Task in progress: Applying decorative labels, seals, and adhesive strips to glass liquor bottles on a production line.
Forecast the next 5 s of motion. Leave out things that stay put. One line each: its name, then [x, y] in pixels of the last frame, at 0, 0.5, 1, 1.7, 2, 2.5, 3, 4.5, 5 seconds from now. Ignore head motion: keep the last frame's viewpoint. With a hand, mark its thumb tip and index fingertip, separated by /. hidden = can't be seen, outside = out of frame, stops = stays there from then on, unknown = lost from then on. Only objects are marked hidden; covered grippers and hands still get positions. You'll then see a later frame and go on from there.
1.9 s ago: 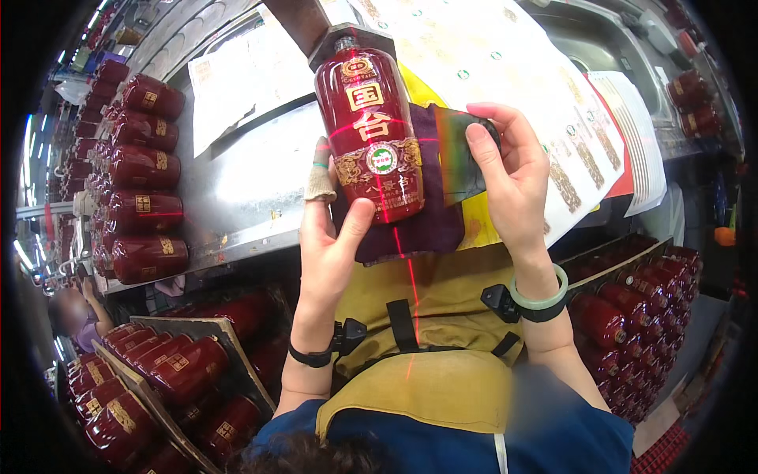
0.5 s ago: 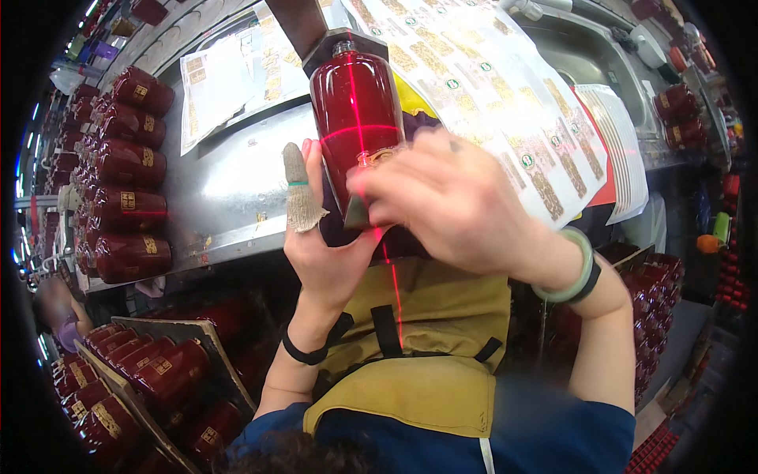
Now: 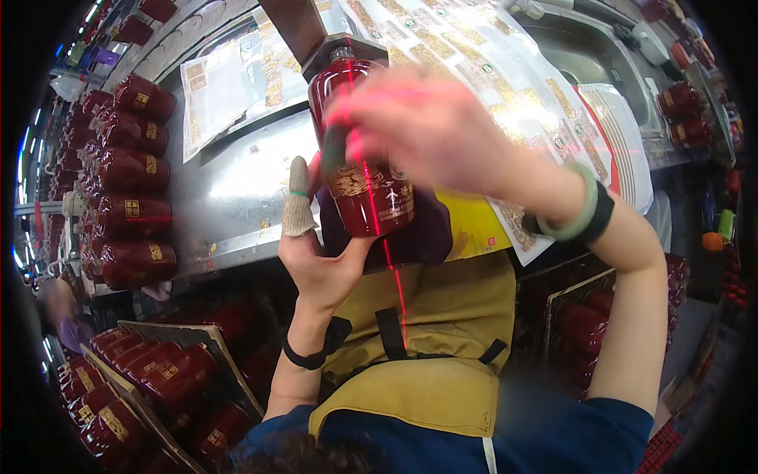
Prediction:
dark green scraper card: [334, 150] [392, 115] [360, 247] [427, 228] [491, 166] [502, 175] [486, 183] [422, 119] [430, 124]
left hand: [374, 220]/[298, 159] [371, 216]/[311, 157] [375, 218]/[317, 154] [379, 214]/[330, 150] [363, 193]/[300, 108] [209, 84]/[189, 93] [191, 96]/[185, 101] [351, 123]/[312, 79] [354, 127]/[333, 97]
right hand: [359, 141]/[349, 120] [404, 113]/[394, 101] [398, 234]/[386, 234] [440, 226]/[442, 211] [507, 170]/[522, 143] [508, 177]/[520, 157] [466, 190]/[472, 155] [367, 120]/[398, 84] [376, 121]/[398, 86]

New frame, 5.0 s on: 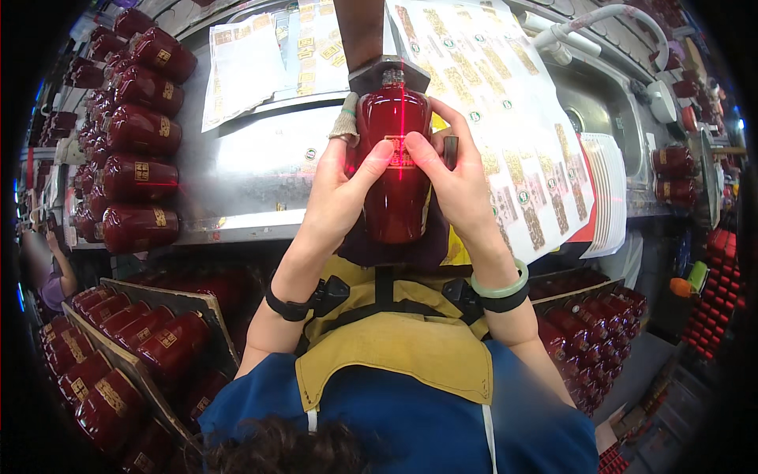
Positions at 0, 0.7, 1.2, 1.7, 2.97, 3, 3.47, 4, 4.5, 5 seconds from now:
dark green scraper card: [449, 152] [453, 152] [454, 152] [450, 159] [424, 208] [424, 208] [463, 132] [354, 186] [421, 96] [441, 205]
left hand: [387, 146]/[366, 105] [380, 137]/[365, 102] [385, 136]/[365, 99] [388, 143]/[358, 101] [388, 143]/[363, 103] [388, 143]/[363, 103] [403, 167]/[366, 110] [271, 163]/[272, 114] [305, 143]/[343, 121] [426, 129]/[404, 112]
right hand: [405, 142]/[426, 108] [409, 137]/[426, 109] [406, 144]/[427, 109] [447, 147]/[448, 118] [421, 191]/[426, 174] [421, 190]/[426, 174] [460, 138]/[448, 100] [379, 181]/[380, 173] [440, 116]/[426, 101] [436, 206]/[458, 193]

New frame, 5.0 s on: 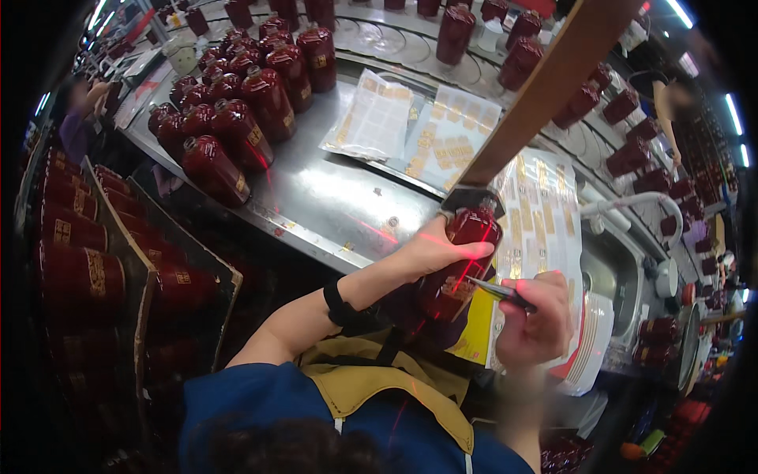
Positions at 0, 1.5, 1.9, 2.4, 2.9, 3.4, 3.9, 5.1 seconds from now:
dark green scraper card: [500, 292] hidden hidden hidden hidden hidden [549, 306] hidden
dark red glass liquor bottle: hidden [605, 112] [559, 93] [571, 141] [576, 268] [482, 311] [459, 287] [459, 257]
dark red glass liquor bottle: hidden [408, 26] [422, 32] [460, 46] [350, 134] [328, 162] stops
left hand: [493, 246]/[477, 227] [420, 16]/outside [437, 24]/[418, 5] [476, 45]/[462, 16] [376, 140]/[350, 96] [421, 243]/[387, 152] [464, 304]/[465, 245] [406, 189]/[418, 166]
right hand: [493, 292]/[515, 286] [560, 108]/[574, 79] [564, 97]/[583, 78] [573, 126]/[586, 111] [578, 317]/[608, 301] [485, 349]/[528, 324] [523, 287]/[553, 252] [429, 320]/[491, 268]

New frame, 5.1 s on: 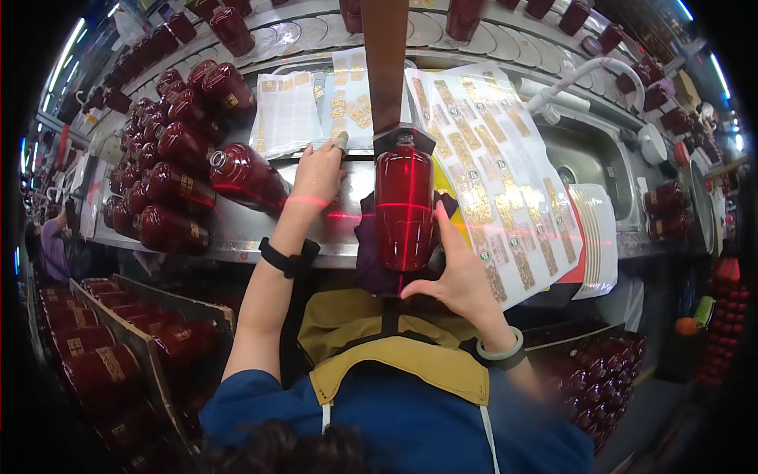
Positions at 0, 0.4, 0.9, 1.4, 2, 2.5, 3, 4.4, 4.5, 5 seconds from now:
dark green scraper card: hidden [425, 259] [466, 232] [448, 172] [450, 175] [450, 175] [451, 197] [452, 196] [453, 195] [439, 151]
left hand: [340, 164]/[342, 138] [327, 143]/[336, 115] [400, 221]/[407, 194] [410, 205]/[387, 166] [409, 207]/[390, 176] [410, 204]/[389, 173] [398, 187]/[384, 158] [399, 188]/[382, 159] [399, 189]/[382, 159] [413, 197]/[379, 157]
right hand: [407, 278]/[443, 203] [408, 271]/[424, 205] [431, 238]/[445, 198] [410, 168]/[420, 154] [410, 170]/[420, 157] [410, 168]/[419, 155] [412, 191]/[428, 162] [412, 194]/[429, 161] [411, 193]/[429, 161] [440, 156]/[439, 134]

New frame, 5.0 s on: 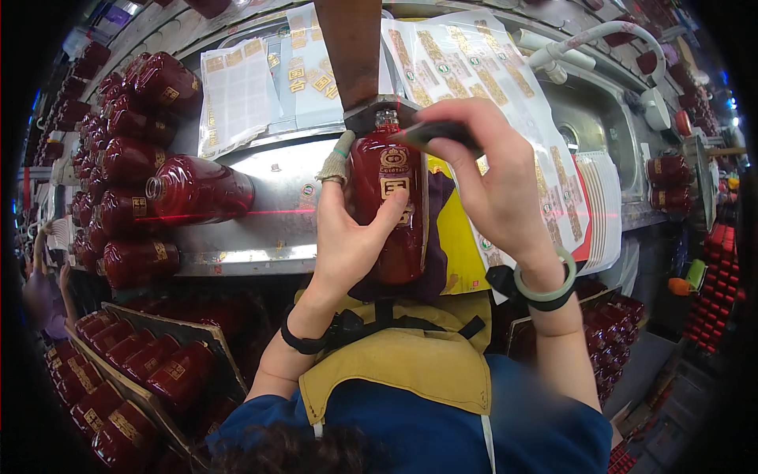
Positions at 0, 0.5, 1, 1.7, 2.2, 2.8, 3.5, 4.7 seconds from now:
dark green scraper card: [436, 135] [421, 78] [387, 161] [370, 153] [404, 165] [437, 178] [447, 193] hidden
dark red glass liquor bottle: [390, 201] [391, 203] [391, 206] [389, 210] [392, 206] [392, 203] [391, 203] [409, 224]
gold two-character logo decal: [396, 186] [396, 184] [395, 188] [391, 189] [395, 187] [393, 184] [393, 182] [421, 192]
left hand: [402, 192]/[354, 138] [387, 188]/[359, 142] [375, 193]/[364, 152] [303, 179]/[361, 148] [283, 181]/[342, 150] [384, 195]/[373, 164] [386, 206]/[365, 153] [419, 200]/[424, 147]
right hand: [437, 142]/[434, 112] [433, 88]/[415, 65] [426, 174]/[412, 166] [402, 166]/[380, 153] [413, 162]/[400, 153] [407, 180]/[427, 154] [405, 215]/[423, 183] [450, 153]/[440, 148]

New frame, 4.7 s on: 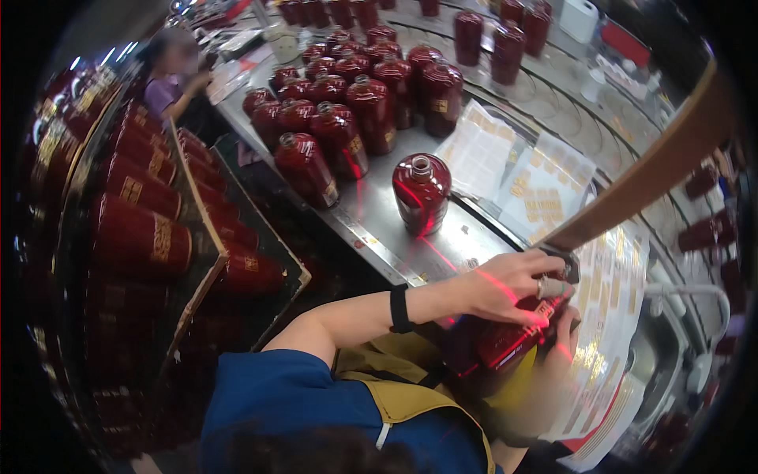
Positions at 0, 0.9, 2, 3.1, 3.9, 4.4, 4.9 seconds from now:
dark green scraper card: hidden [580, 285] [579, 289] hidden [642, 340] [643, 344] [645, 353]
dark red glass liquor bottle: [516, 332] [519, 313] [519, 311] [524, 310] [523, 308] [524, 309] [538, 316]
gold two-character logo decal: [540, 318] [542, 301] [542, 303] [530, 301] [529, 300] [530, 297] hidden
gold patterned band decal: hidden hidden hidden hidden [630, 347] [634, 323] [630, 349]
left hand: [538, 321]/[567, 292] [495, 319]/[529, 309] [502, 259]/[526, 256] [530, 310]/[529, 282] [525, 307]/[525, 279] [529, 305]/[529, 285] [593, 338]/[629, 288]
right hand: [569, 307]/[564, 300] [578, 301]/[583, 279] [567, 298]/[568, 290] [625, 322]/[630, 303] [643, 331]/[641, 328] [632, 329]/[634, 336] [643, 343]/[644, 327]

